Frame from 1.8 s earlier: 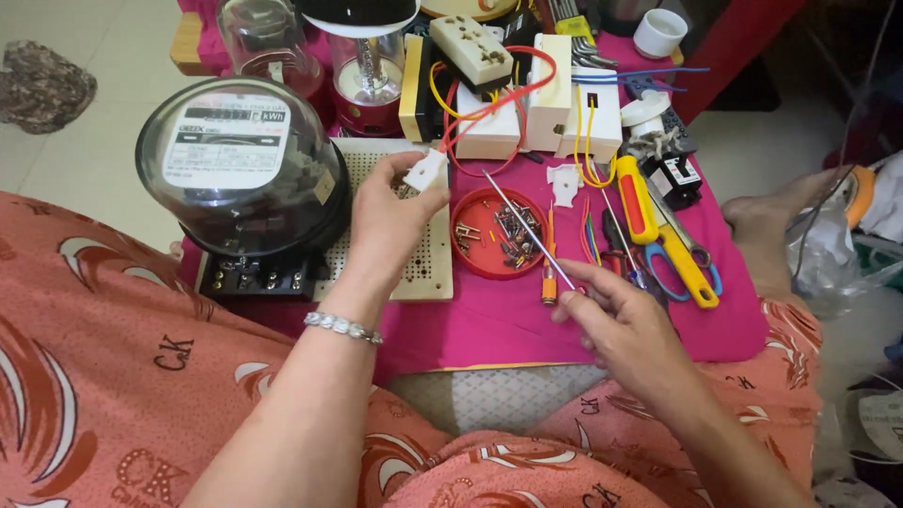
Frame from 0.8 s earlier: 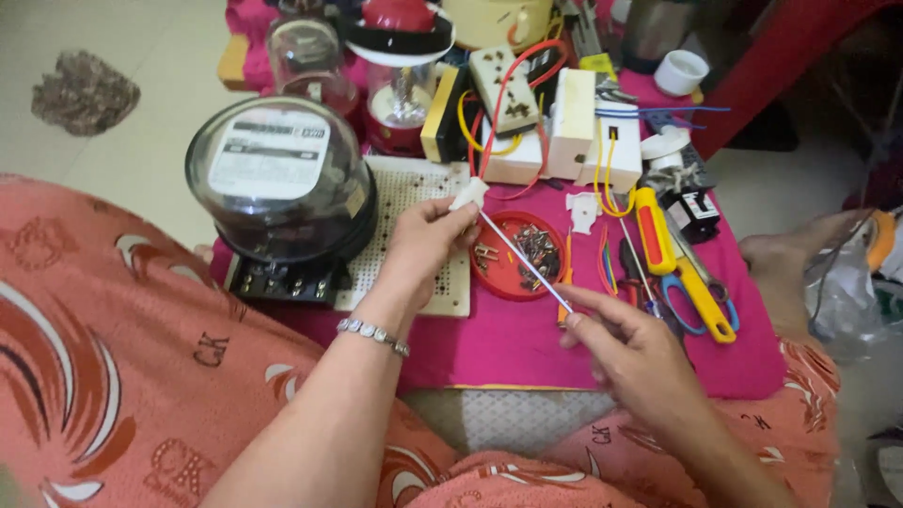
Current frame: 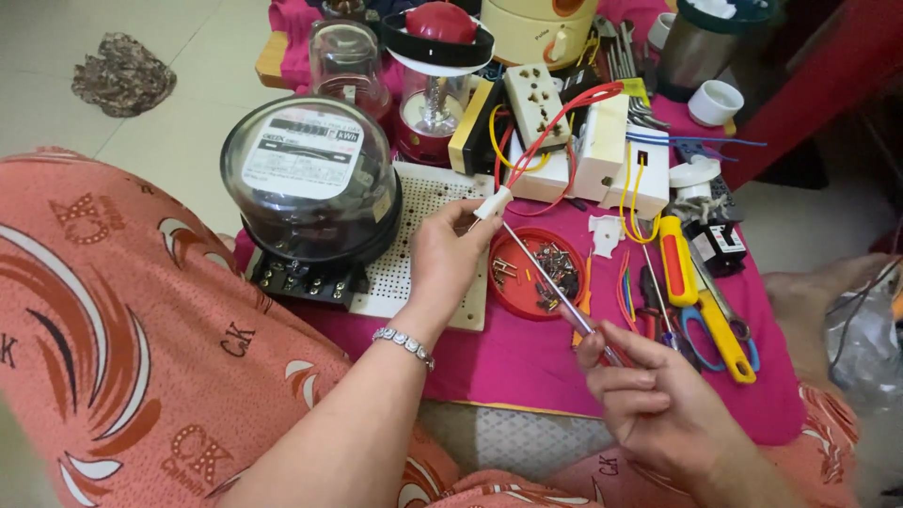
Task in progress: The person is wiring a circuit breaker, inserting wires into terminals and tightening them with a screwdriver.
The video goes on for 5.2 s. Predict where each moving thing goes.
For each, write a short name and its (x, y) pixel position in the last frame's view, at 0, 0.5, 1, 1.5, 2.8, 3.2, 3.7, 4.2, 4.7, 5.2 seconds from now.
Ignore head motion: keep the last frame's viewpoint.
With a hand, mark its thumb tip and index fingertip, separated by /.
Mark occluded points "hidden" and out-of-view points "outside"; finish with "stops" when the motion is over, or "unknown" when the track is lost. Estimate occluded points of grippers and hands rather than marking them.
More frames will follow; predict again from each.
white plug with red wires: (492, 206) (504, 209) (506, 210) (509, 208) (512, 211) (509, 213) (512, 215) stops
long red-handled screwdriver: (581, 319) (588, 327) (589, 320) (603, 322) (620, 318) (612, 318) (604, 326) (611, 308) (598, 309) (604, 309)
left hand: (494, 224)/(487, 209) (500, 229)/(499, 210) (501, 231)/(498, 211) (509, 233)/(503, 210) (508, 233)/(505, 213) (510, 236)/(504, 211) (509, 237)/(507, 215) (513, 236)/(509, 213) (513, 238)/(508, 214) (514, 245)/(511, 218)
right hand: (616, 327)/(599, 336) (615, 325)/(601, 335) (610, 322)/(576, 309) (611, 319)/(594, 323) (620, 344)/(624, 307) (616, 353)/(614, 314) (595, 353)/(591, 333) (605, 327)/(599, 317) (591, 305)/(579, 304) (588, 298)/(577, 298)

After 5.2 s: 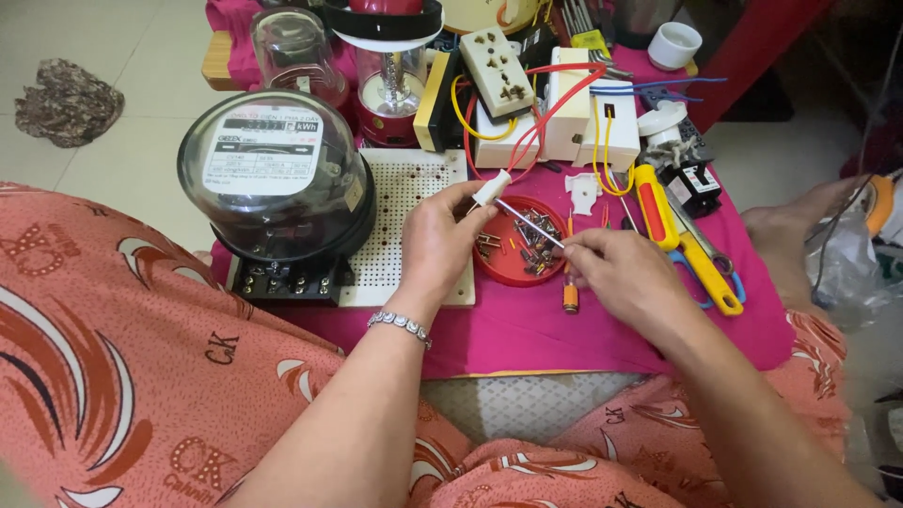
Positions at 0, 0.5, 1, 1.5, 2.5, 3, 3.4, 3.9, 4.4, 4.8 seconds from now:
white plug with red wires: (491, 189) (488, 190) (489, 191) (490, 191) (490, 194) (479, 181) (466, 176) (491, 187) (489, 190) (462, 164)
long red-handled screwdriver: (590, 267) (588, 265) (586, 262) (591, 262) (594, 267) (589, 269) (587, 268) (588, 272) (609, 272) (602, 265)
left hand: (492, 215)/(485, 189) (489, 215)/(482, 189) (490, 216)/(485, 190) (490, 216)/(485, 190) (487, 214)/(485, 188) (479, 200)/(472, 181) (468, 194)/(460, 172) (495, 213)/(484, 184) (490, 218)/(482, 189) (464, 180)/(459, 176)
right hand: (573, 258)/(562, 260) (566, 253)/(559, 255) (562, 252)/(553, 248) (557, 250)/(551, 250) (561, 255)/(558, 247) (552, 254)/(546, 250) (552, 256)/(547, 250) (550, 255)/(548, 250) (578, 262)/(572, 257) (587, 256)/(571, 231)

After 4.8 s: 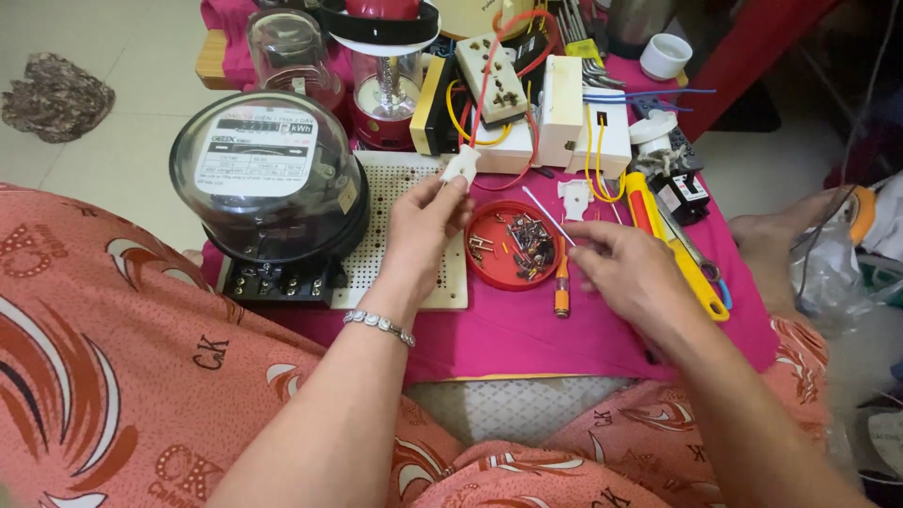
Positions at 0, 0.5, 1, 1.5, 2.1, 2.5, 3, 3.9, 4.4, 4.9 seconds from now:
white plug with red wires: (460, 167) (466, 169) (469, 182) (470, 176) (491, 183) (512, 204) (479, 178) (485, 182) (496, 185) (501, 197)
small orange screwdriver: (562, 271) (562, 271) (562, 271) (562, 271) (562, 271) (562, 271) (562, 271) (579, 222) (522, 220) (528, 225)
left hand: (461, 183)/(457, 179) (470, 183)/(461, 178) (476, 203)/(468, 176) (470, 186)/(468, 174) (492, 217)/(490, 160) (505, 236)/(519, 180) (473, 186)/(465, 162) (472, 184)/(479, 186) (488, 190)/(487, 190) (502, 210)/(499, 203)
right hand: (582, 261)/(567, 235) (581, 249)/(569, 226) (594, 250)/(588, 222) (582, 249)/(575, 231) (548, 211)/(537, 197) (528, 202)/(533, 199) (577, 266)/(579, 259) (588, 240)/(588, 200) (533, 241)/(524, 218) (543, 236)/(529, 220)

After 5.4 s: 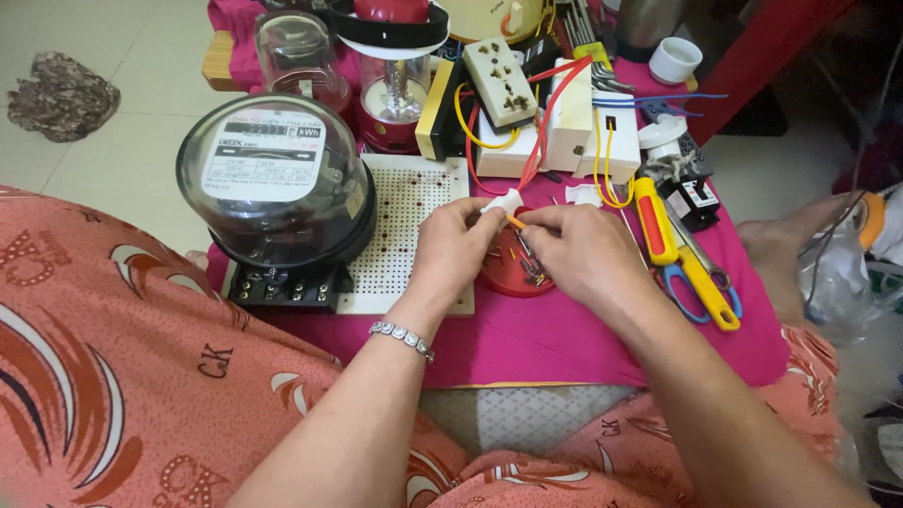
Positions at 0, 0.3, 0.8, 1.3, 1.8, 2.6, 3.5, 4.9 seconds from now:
white plug with red wires: (502, 206) (506, 210) (503, 215) (500, 215) (482, 195) (505, 207) (519, 218) (474, 182)
small orange screwdriver: (523, 227) (526, 232) (562, 241) (570, 246) (599, 251) (568, 292) stops
left hand: (500, 215)/(498, 212) (504, 224)/(500, 225) (493, 214)/(490, 225) (495, 221)/(491, 224) (475, 200)/(475, 201) (528, 236)/(506, 196) (529, 242)/(511, 209) (482, 195)/(478, 182)
right hand: (533, 235)/(523, 225) (543, 245)/(530, 233) (580, 257)/(569, 242) (586, 265)/(575, 249) (606, 271)/(600, 251) (515, 206)/(511, 208) (520, 218)/(514, 225) (642, 238)/(644, 216)

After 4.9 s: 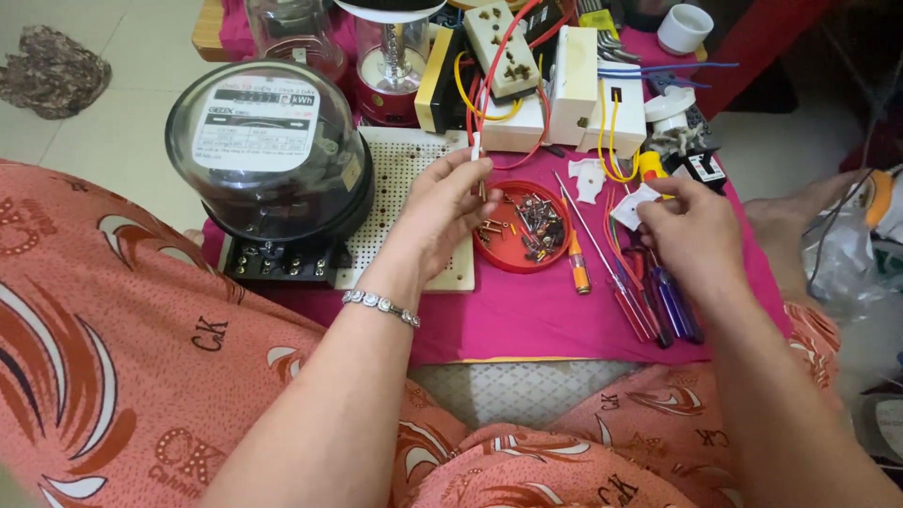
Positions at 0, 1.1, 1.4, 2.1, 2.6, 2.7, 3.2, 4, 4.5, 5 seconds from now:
white plug with red wires: (477, 152) (480, 145) (451, 157) (477, 185) (458, 176) (459, 173) (431, 135) (487, 182) (472, 178) (462, 180)
small orange screwdriver: (576, 254) (576, 254) (576, 254) (576, 254) (577, 250) (577, 250) (579, 231) (592, 145) (545, 175) (530, 186)
white plug cover half: (634, 206) (602, 182) (599, 191) stops
left hand: (485, 165)/(481, 153) (500, 158)/(483, 134) (481, 147)/(469, 153) (468, 160)/(471, 143) (449, 146)/(452, 157) (472, 147)/(458, 152) (452, 137)/(434, 116) (492, 196)/(504, 172) (468, 178)/(457, 141) (478, 179)/(466, 190)
right hand: (648, 211)/(650, 189) (598, 225)/(595, 193) (606, 216)/(609, 190) (586, 247)/(591, 238) (580, 242)/(585, 237) (577, 242)/(583, 236) (577, 253)/(583, 234) (573, 171)/(569, 126) (537, 197)/(535, 188) (519, 210)/(520, 196)

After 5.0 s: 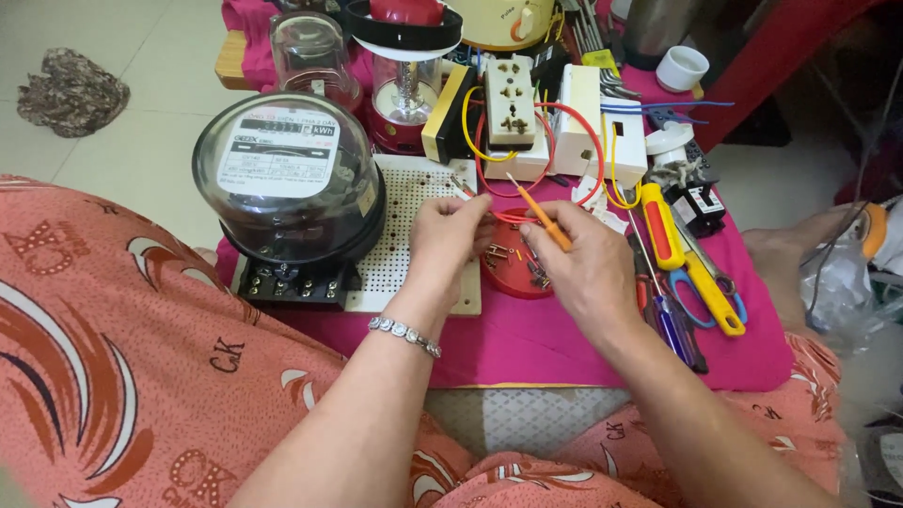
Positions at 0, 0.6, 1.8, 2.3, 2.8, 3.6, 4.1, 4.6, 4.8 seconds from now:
white plug with red wires: (470, 202) (475, 181) (475, 186) (478, 187) (478, 194) (481, 198) (477, 200) (471, 205) (471, 205)
small orange screwdriver: (545, 219) (520, 223) (521, 225) (521, 226) (520, 221) (512, 229) (505, 231) (499, 239) (499, 239)
left hand: (485, 202)/(473, 212) (491, 197)/(466, 166) (474, 176)/(478, 171) (473, 169)/(474, 161) (459, 170)/(474, 165) (469, 175)/(483, 163) (479, 180)/(488, 179) (480, 196)/(487, 198) (482, 193)/(489, 196)
right hand: (526, 233)/(526, 219) (535, 241)/(521, 214) (533, 243)/(517, 219) (532, 243)/(518, 218) (534, 238)/(511, 206) (533, 245)/(508, 217) (525, 251)/(496, 206) (520, 258)/(486, 222) (519, 258)/(485, 216)

